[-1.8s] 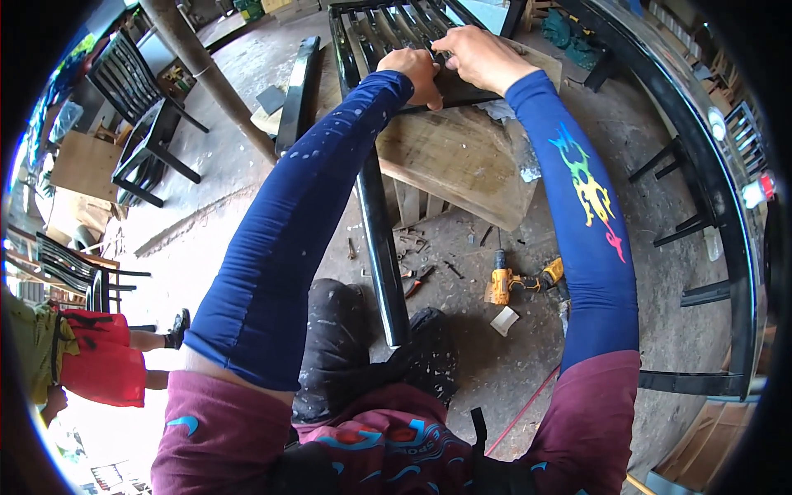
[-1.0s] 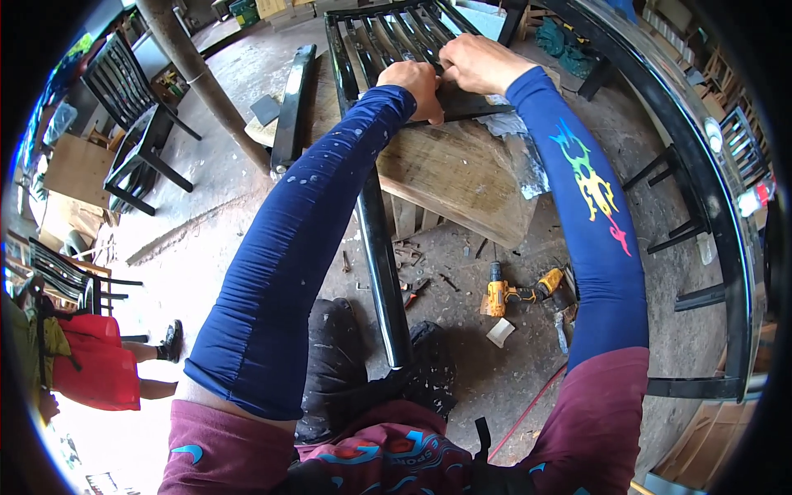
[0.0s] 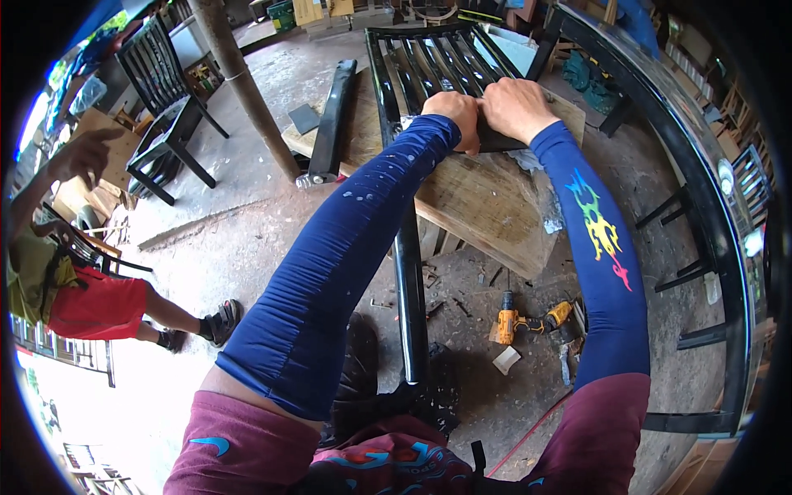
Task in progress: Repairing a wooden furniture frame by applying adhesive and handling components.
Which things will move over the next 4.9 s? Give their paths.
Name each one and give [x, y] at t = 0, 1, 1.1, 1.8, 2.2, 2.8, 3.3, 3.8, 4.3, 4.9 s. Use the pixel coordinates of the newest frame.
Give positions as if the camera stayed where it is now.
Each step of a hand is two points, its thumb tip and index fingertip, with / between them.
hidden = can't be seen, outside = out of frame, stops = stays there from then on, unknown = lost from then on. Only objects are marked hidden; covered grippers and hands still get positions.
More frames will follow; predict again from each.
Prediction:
right hand: [487, 102]/[499, 106] [486, 102]/[499, 105] [484, 100]/[496, 102] [476, 99]/[492, 102] [512, 112]/[493, 74] [484, 97]/[498, 100] [485, 101]/[496, 103] [495, 100]/[500, 98] [485, 105]/[496, 109] [485, 100]/[497, 106]

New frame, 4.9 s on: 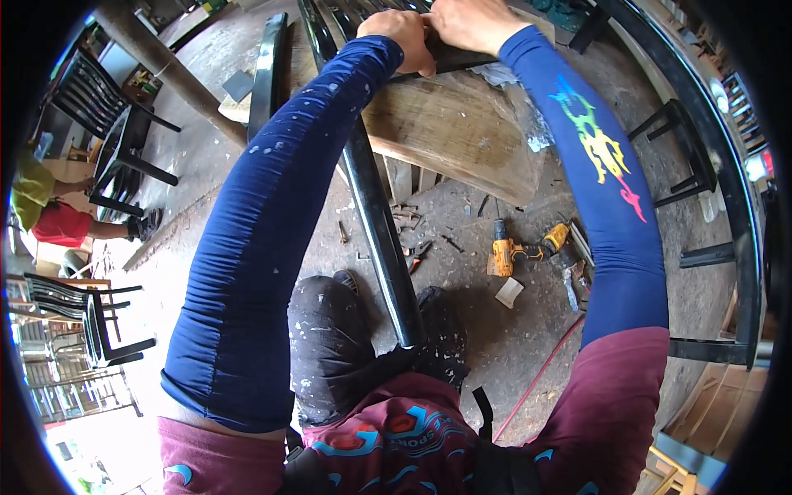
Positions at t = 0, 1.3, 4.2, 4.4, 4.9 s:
black slatted chair back frame: [377, 7] [386, 3] [422, 28] stops
L-shaped metal hex key: [363, 257] hidden [357, 250] [381, 246] [485, 231]
small dark metal bolt: hidden hidden hidden [377, 290] [453, 281]
left hand: [432, 66]/[408, 37] [431, 69]/[421, 38] [309, 273]/[312, 247] [362, 315]/[374, 295] [374, 214]/[376, 188]
right hand: [438, 16]/[454, 21] [443, 28]/[441, 25] [385, 253]/[385, 251] [368, 221]/[373, 218] [475, 252]/[469, 242]

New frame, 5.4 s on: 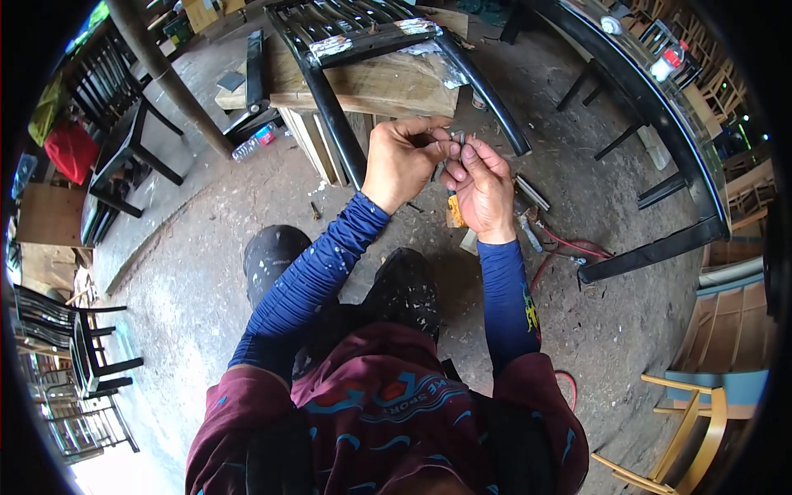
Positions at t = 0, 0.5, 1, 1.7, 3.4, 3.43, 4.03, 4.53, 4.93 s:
black slatted chair back frame: [361, 27] [361, 27] [361, 27] [352, 15] [345, 20] [346, 18] [348, 15] [355, 22] [345, 16]
L-shaped metal hex key: [459, 140] [470, 143] [471, 149] [445, 60] [383, 24] [385, 23] [389, 24] [357, 27] [384, 25]
small dark metal bolt: [450, 139] [452, 167] [455, 171] hidden hidden hidden hidden hidden hidden
left hand: [452, 144]/[450, 124] [465, 149]/[462, 133] [469, 151]/[468, 144] [375, 49]/[354, 24] [370, 55]/[364, 41] [370, 54]/[364, 40] [373, 55]/[367, 34] [375, 53]/[358, 47] [376, 54]/[358, 42]
right hand: [471, 145]/[457, 135] [479, 155]/[467, 139] [482, 154]/[470, 140] [452, 58]/[450, 60] [389, 15]/[383, 17] [389, 15]/[383, 17] [385, 16]/[376, 12] [365, 25]/[384, 16] [370, 20]/[392, 16]

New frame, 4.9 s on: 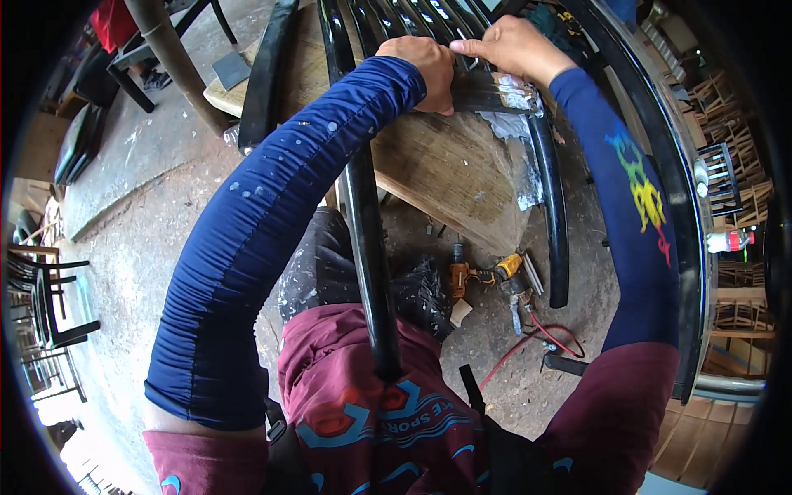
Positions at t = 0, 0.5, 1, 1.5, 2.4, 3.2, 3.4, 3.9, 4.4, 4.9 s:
black slatted chair back frame: [427, 30] [437, 32] [430, 38] [432, 44] [428, 39] [446, 48] [443, 61] [437, 67] [431, 39] [448, 59]
L-shaped metal hex key: [471, 62] [474, 64] [460, 62] [444, 61] [470, 59] [479, 81] [477, 83] [437, 44] [449, 53] [461, 63]
left hand: [447, 107]/[427, 73] [445, 106]/[424, 66] [441, 99]/[423, 62] [446, 104]/[425, 64] [447, 105]/[418, 64] [447, 102]/[419, 63] [447, 105]/[413, 70] [447, 104]/[411, 79] [446, 106]/[419, 76] [461, 109]/[435, 63]
right hand: [459, 49]/[486, 52] [485, 68]/[492, 73] [470, 77]/[475, 76] [451, 66]/[482, 59] [481, 62]/[482, 44] [496, 70]/[483, 54] [487, 78]/[491, 61] [458, 55]/[477, 57] [477, 74]/[456, 51] [467, 61]/[475, 55]

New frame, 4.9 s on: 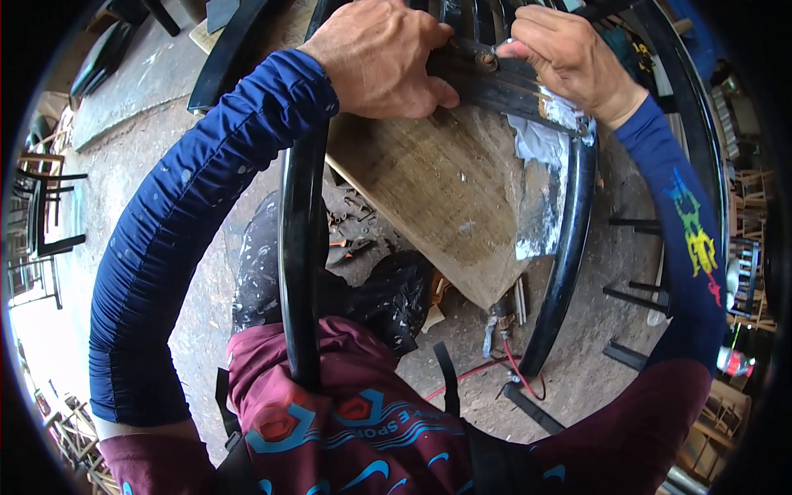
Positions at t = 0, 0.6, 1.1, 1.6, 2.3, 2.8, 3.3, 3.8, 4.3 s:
black slatted chair back frame: [460, 25] [481, 40] [481, 30] [481, 30] [484, 13] [479, 9] [480, 7] [479, 14] outside
L-shaped metal hex key: [500, 47] [522, 80] [512, 46] [523, 70] [528, 49] [530, 39] [521, 35] [511, 30] hidden
left hand: [476, 108]/[458, 36] [465, 87]/[416, 49] [472, 85]/[424, 46] [469, 92]/[423, 43] [471, 92]/[443, 39] [472, 87]/[445, 40] [476, 91]/[451, 43] [465, 84]/[454, 40] [464, 103]/[431, 58]
right hand: [508, 47]/[522, 42] [530, 60]/[536, 70] [527, 54]/[521, 30] [561, 62]/[517, 8] [561, 18]/[554, 26] [531, 28]/[519, 20] [522, 48]/[513, 23] [515, 42]/[516, 18] outside

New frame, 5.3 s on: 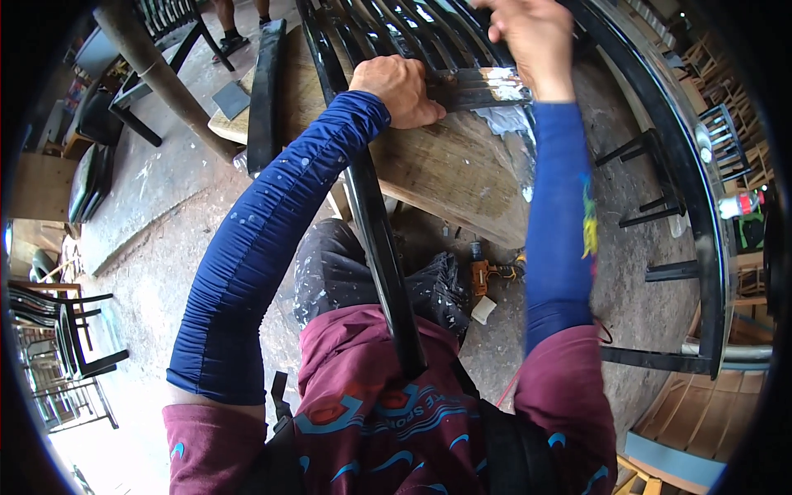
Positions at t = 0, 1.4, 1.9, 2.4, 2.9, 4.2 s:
black slatted chair back frame: [421, 40] [425, 52] [425, 49] [463, 74] [446, 81] [455, 87]
L-shaped metal hex key: hidden [464, 80] [441, 78] hidden hidden hidden
left hand: [439, 111]/[409, 83] [430, 104]/[404, 77] [445, 107]/[418, 76] [445, 66]/[432, 59] [411, 56]/[424, 52] [423, 56]/[403, 49]
right hand: outside/[482, 3] [468, 69]/[463, 58] [452, 80]/[471, 69] [548, 103]/[555, 89] [539, 146]/[549, 137] [526, 159]/[525, 158]

